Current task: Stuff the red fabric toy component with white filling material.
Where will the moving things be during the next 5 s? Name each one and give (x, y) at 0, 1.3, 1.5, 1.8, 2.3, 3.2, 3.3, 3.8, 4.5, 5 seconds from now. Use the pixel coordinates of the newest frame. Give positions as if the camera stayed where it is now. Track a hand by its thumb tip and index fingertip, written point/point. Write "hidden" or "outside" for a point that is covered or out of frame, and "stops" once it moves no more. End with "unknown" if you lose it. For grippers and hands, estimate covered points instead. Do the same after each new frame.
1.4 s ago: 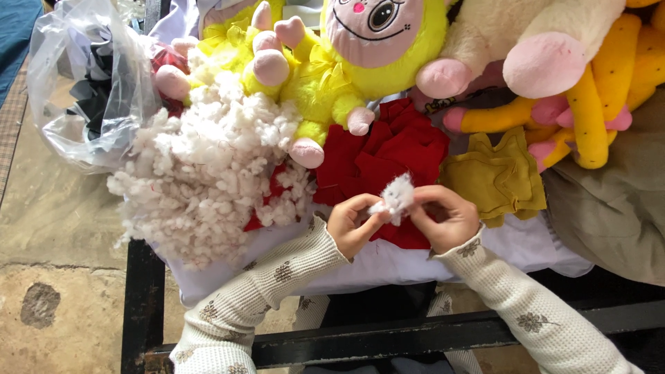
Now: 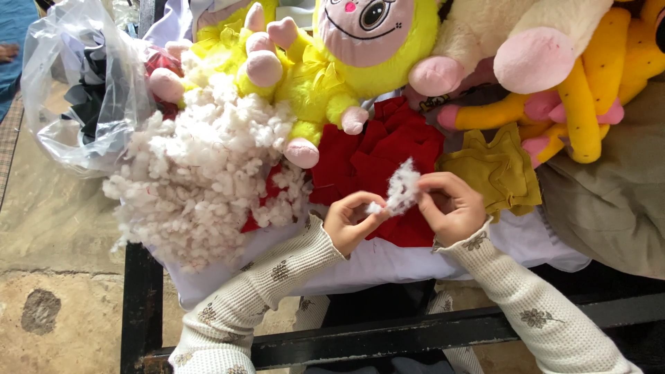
small tuft of white stuffing: (400, 190) (389, 200) (397, 192) (383, 198) (392, 201) (400, 201) (398, 201) (383, 206) (401, 194) (385, 201)
left hand: (388, 215)/(388, 203) (386, 212)/(385, 204) (387, 211)/(386, 203) (386, 206)/(381, 191) (384, 212)/(386, 207) (390, 224)/(385, 220) (389, 219)/(385, 214) (392, 224)/(383, 213) (387, 217)/(385, 211) (381, 211)/(381, 207)
right hand: (417, 191)/(417, 186) (404, 204)/(404, 200) (420, 190)/(416, 181) (395, 214)/(393, 196) (407, 203)/(405, 189) (421, 194)/(420, 186) (411, 199)/(419, 177) (396, 209)/(392, 208) (426, 188)/(424, 186) (397, 211)/(398, 207)

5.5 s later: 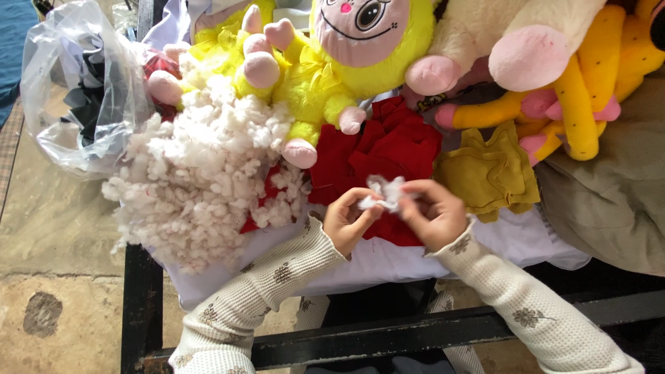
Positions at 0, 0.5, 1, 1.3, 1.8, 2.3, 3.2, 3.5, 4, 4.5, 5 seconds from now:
left hand: (380, 207)/(379, 199) (381, 220)/(378, 213) (383, 207)/(384, 205) (379, 201)/(374, 185) (386, 213)/(383, 184) (384, 208)/(373, 190) (373, 204)/(382, 182) (378, 206)/(375, 200) (386, 213)/(379, 199) (381, 210)/(377, 201) (376, 207)/(380, 201)
right hand: (401, 201)/(399, 188) (400, 210)/(403, 190) (401, 208)/(401, 202) (407, 194)/(427, 179) (395, 212)/(396, 199) (396, 205)/(397, 190) (393, 214)/(397, 196) (392, 212)/(393, 198) (393, 214)/(391, 205) (393, 209)/(402, 192) (410, 199)/(405, 190)

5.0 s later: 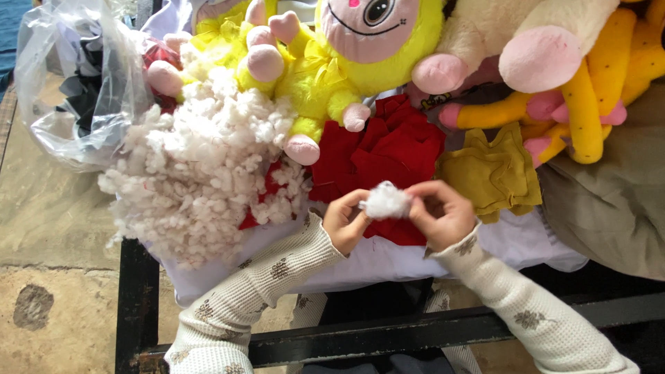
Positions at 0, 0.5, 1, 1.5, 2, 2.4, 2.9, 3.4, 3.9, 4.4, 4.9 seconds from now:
small tuft of white stuffing: (386, 202) (385, 207) (388, 211) (389, 198) (391, 198) (385, 207) (387, 200) (387, 201) (387, 200) (389, 187) (389, 213)
left hand: (377, 206)/(381, 200) (382, 213)/(381, 206) (385, 222)/(381, 209) (380, 210)/(380, 195) (381, 207)/(372, 179) (389, 216)/(383, 202) (385, 211)/(382, 184) (380, 205)/(383, 194) (379, 204)/(379, 193) (379, 199)/(374, 175) (389, 220)/(391, 210)
right hand: (411, 199)/(406, 190) (398, 210)/(395, 199) (395, 213)/(397, 200) (414, 192)/(404, 182) (408, 196)/(427, 179) (386, 214)/(388, 189) (401, 199)/(398, 192) (402, 199)/(402, 193) (390, 209)/(392, 195) (413, 190)/(415, 185) (397, 217)/(399, 215)

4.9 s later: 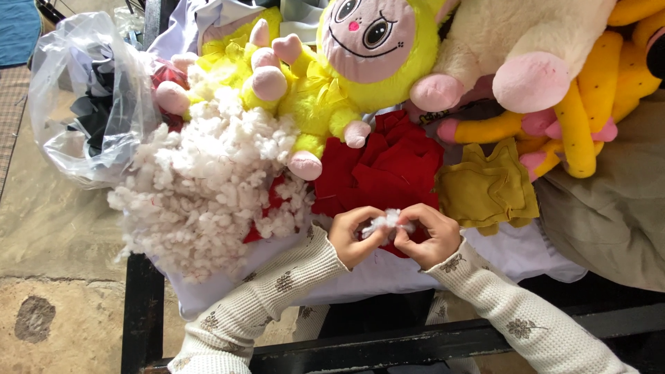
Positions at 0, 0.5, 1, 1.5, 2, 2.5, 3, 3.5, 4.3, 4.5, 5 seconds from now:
small tuft of white stuffing: (388, 222) (380, 221) (380, 226) (381, 208) (392, 218) (383, 222) (402, 211) (398, 206) (386, 217) (380, 218) (389, 218)
left hand: (388, 229)/(389, 219) (382, 228)/(383, 215) (381, 237)/(385, 224) (377, 219)/(385, 201) (375, 225)/(382, 213) (381, 229)/(379, 220) (382, 230)/(380, 222) (378, 220)/(377, 212) (383, 229)/(380, 217) (376, 221)/(371, 207) (373, 216)/(368, 212)
right hand: (395, 226)/(397, 224) (393, 227)/(394, 224) (403, 225)/(403, 225) (386, 227)/(389, 202) (407, 217)/(415, 210) (388, 231)/(387, 217) (420, 212)/(433, 208) (417, 209)/(419, 206) (396, 225)/(400, 215) (392, 232)/(387, 215) (394, 223)/(405, 205)

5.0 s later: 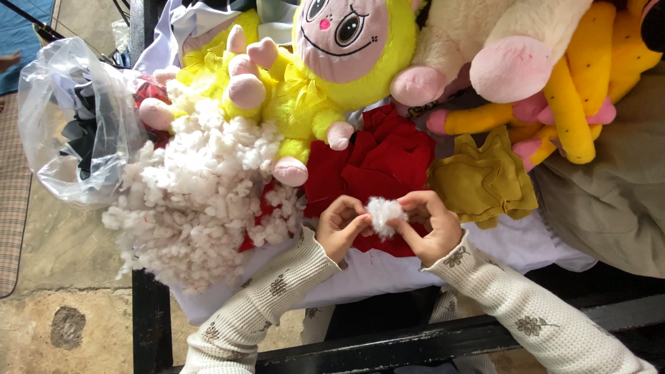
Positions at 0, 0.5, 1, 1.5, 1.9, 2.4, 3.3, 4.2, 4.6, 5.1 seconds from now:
small tuft of white stuffing: (384, 215) (380, 218) (377, 216) (418, 182) (421, 181) (386, 213) (401, 210) (408, 224) stops
red fabric toy piece: (387, 220) (387, 220) (387, 220) (387, 220) (387, 220) (387, 220) (381, 220) (381, 212) (377, 221) (395, 207)
left hand: (369, 214)/(364, 210) (380, 222)/(378, 213) (377, 225)/(375, 212) (369, 217)/(364, 197) (352, 206)/(348, 191) (383, 213)/(366, 181) (377, 225)/(371, 220) (391, 230)/(390, 224) (398, 236)/(398, 235) (394, 225)/(393, 218)
right hand: (389, 221)/(400, 201) (397, 210)/(400, 210) (380, 227)/(381, 210) (433, 183)/(440, 171) (434, 181)/(448, 160) (388, 224)/(384, 195) (410, 209)/(402, 192) (402, 226)/(414, 209) (399, 227)/(391, 214) (404, 226)/(407, 209)

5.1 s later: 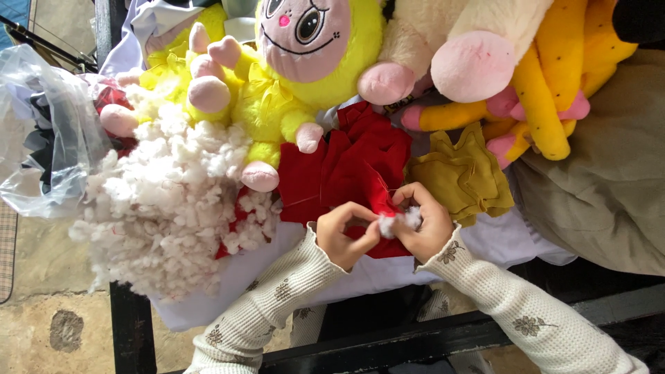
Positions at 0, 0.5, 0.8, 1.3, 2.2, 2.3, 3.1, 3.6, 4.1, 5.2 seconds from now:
small tuft of white stuffing: (399, 221) (377, 220) (380, 220) (386, 219) (372, 215) (370, 215) (380, 219) (377, 231) hidden (384, 236)
red fabric toy piece: (380, 206) (373, 202) (368, 204) (365, 204) (331, 203) (331, 201) (360, 230) (361, 245) (366, 241) (371, 242)
left hand: (380, 223)/(379, 216) (370, 217)/(370, 213) (371, 222)/(370, 221) (377, 226)/(379, 228) (368, 220)/(366, 220) (365, 221)/(364, 219) (368, 226)/(367, 208) (366, 232)/(374, 215) (378, 247)/(390, 244) (366, 233)/(372, 231)
right hand: (392, 223)/(395, 205) (376, 227)/(381, 190) (380, 225)/(376, 211) (376, 220)/(379, 209) (375, 224)/(367, 219) (378, 226)/(365, 224) (378, 227)/(380, 219) (372, 243)/(379, 233) (376, 246)/(373, 238) (386, 227)/(387, 232)

